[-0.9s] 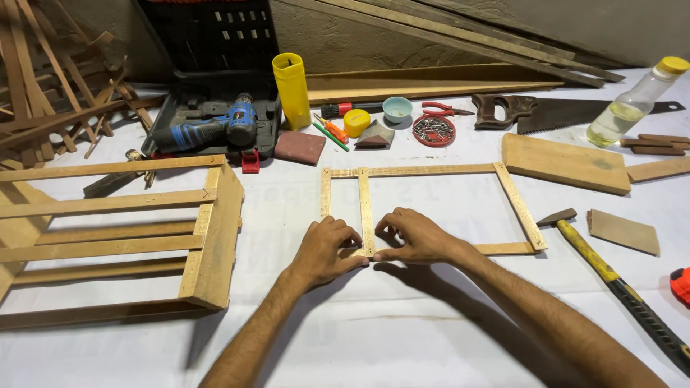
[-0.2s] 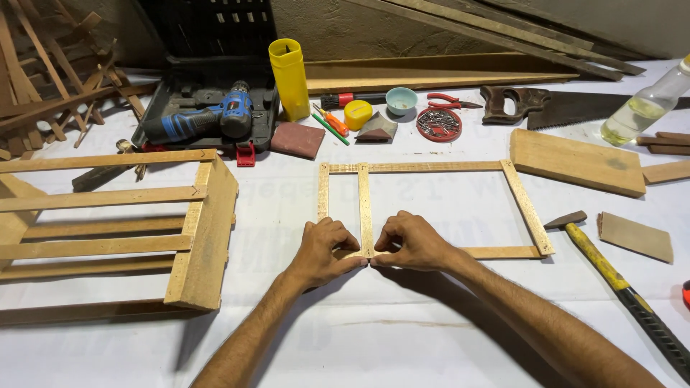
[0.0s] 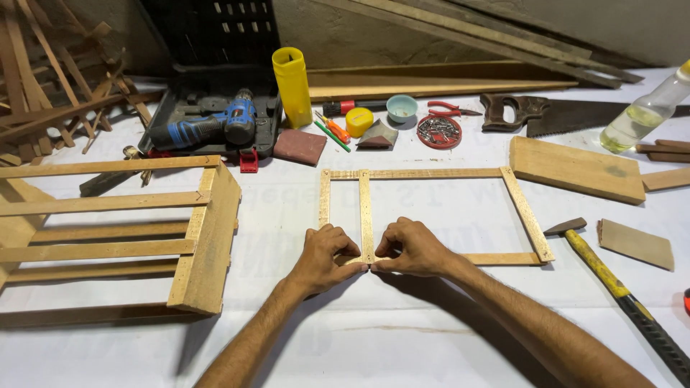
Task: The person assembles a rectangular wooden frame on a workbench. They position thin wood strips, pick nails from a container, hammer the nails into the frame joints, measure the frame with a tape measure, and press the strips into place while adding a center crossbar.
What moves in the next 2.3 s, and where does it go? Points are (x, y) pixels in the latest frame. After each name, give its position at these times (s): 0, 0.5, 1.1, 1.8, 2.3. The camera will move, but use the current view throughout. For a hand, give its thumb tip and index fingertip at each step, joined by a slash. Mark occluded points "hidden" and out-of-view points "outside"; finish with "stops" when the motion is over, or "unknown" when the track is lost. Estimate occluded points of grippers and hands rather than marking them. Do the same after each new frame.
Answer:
left hand: (366, 272)/(352, 261) (364, 275)/(351, 260) (434, 234)/(432, 227) (429, 156)/(428, 151) (448, 128)/(447, 122)
right hand: (377, 269)/(386, 256) (376, 273)/(384, 259) (491, 246)/(497, 239) (493, 161)/(494, 162) (478, 130)/(477, 129)

